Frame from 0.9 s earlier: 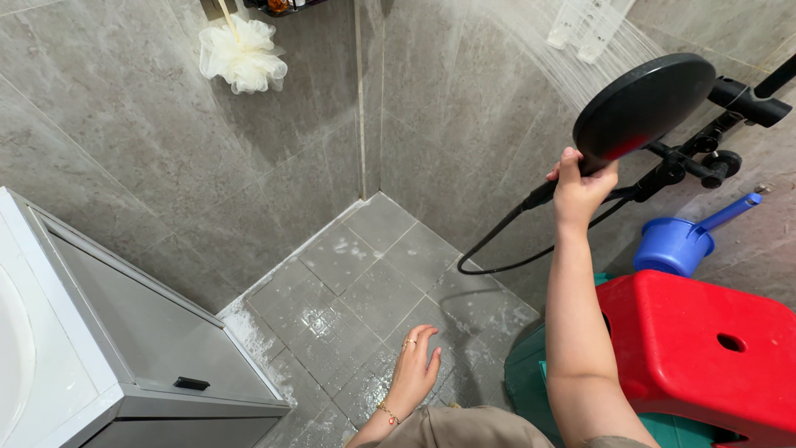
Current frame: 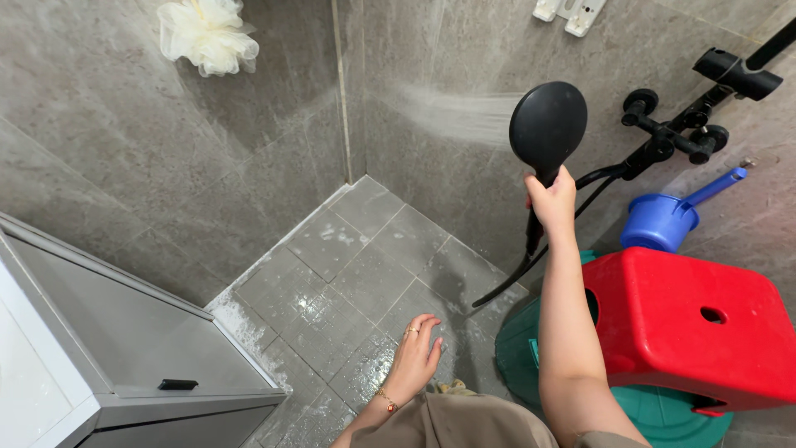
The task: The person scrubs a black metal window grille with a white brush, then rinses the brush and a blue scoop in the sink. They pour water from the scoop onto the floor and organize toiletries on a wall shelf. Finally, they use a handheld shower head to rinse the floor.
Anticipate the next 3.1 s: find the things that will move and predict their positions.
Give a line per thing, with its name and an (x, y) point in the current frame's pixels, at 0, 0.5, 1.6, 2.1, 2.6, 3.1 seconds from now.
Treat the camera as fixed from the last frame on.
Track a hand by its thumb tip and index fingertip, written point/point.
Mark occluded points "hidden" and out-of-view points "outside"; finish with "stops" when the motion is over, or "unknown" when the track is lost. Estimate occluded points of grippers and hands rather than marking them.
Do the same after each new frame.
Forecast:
black handheld shower head: (547, 137) (554, 124) (442, 150) (354, 176) (287, 155) (270, 230)
left hand: (439, 341)/(436, 321) (439, 341)/(435, 322) (406, 343)/(404, 328) (389, 347)/(387, 332) (359, 358)/(354, 343) (355, 359)/(351, 345)
right hand: (527, 173)/(533, 171) (519, 160)/(528, 159) (428, 188)/(436, 181) (366, 218)/(365, 205) (297, 211)/(296, 198) (297, 264)/(295, 251)

